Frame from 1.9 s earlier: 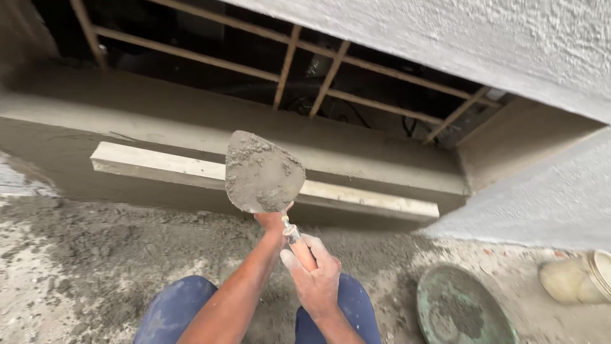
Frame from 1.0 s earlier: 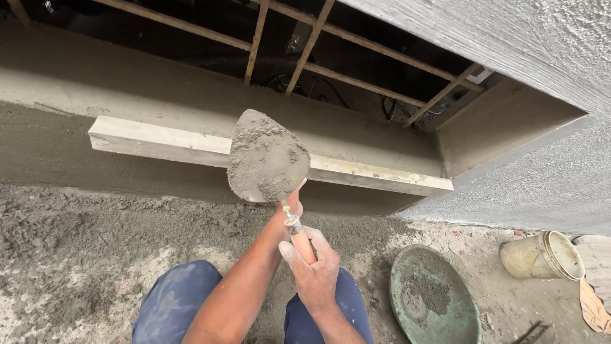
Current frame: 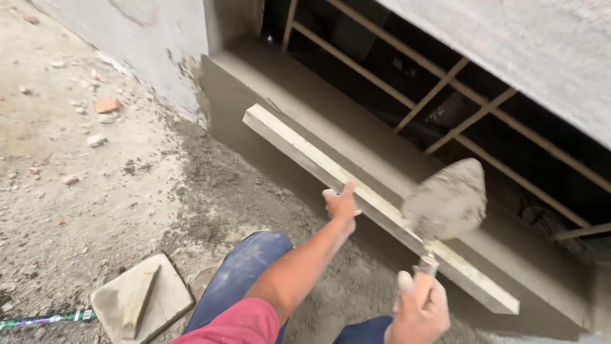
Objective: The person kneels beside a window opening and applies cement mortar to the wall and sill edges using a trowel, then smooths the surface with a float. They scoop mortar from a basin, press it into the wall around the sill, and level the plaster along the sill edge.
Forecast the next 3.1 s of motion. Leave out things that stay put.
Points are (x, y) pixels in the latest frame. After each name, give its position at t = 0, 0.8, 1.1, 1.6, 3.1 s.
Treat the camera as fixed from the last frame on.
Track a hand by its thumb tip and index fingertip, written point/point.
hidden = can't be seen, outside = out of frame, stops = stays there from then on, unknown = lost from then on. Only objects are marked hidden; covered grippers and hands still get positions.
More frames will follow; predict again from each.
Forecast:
metal trowel with wooden handle: (443, 208) (506, 276) (550, 319) (565, 312) (295, 143)
long pale straightedge bar: (363, 201) (297, 204) (312, 215) (305, 209) (246, 195)
left hand: (351, 182)/(335, 189) (290, 200)/(282, 199) (295, 194)/(286, 194) (296, 194)/(288, 197) (249, 193)/(251, 202)
right hand: (403, 274)/(414, 271) (503, 312)/(515, 305) outside/(560, 343) (580, 330)/(579, 331) (324, 161)/(327, 150)

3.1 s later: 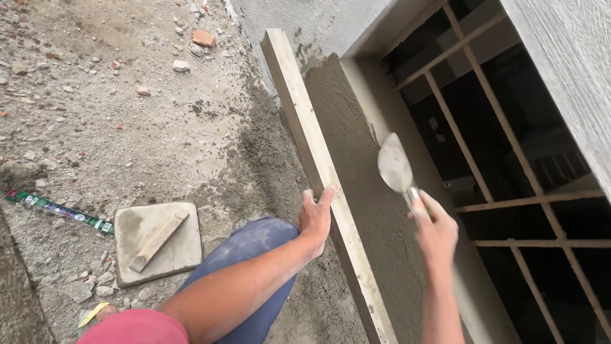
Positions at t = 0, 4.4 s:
long pale straightedge bar: (327, 186) (351, 215)

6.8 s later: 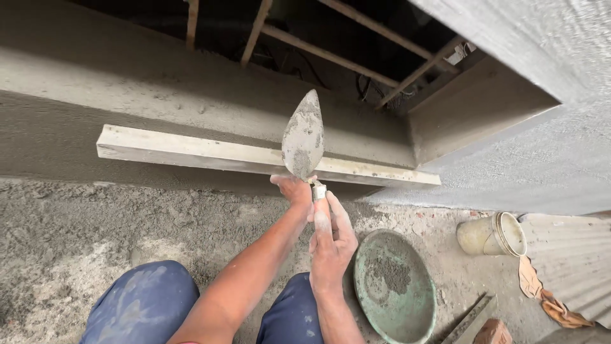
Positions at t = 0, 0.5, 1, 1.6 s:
metal trowel with wooden handle: (304, 146) (304, 156) (280, 148) (282, 169)
long pale straightedge bar: (275, 161) (177, 194) (47, 235) outside
left hand: (298, 168)/(281, 175) (179, 188)/(178, 200) (42, 229)/(42, 240) outside
right hand: (320, 215)/(328, 195) (321, 224)/(325, 204) (300, 226)/(308, 202) (262, 245)/(272, 219)

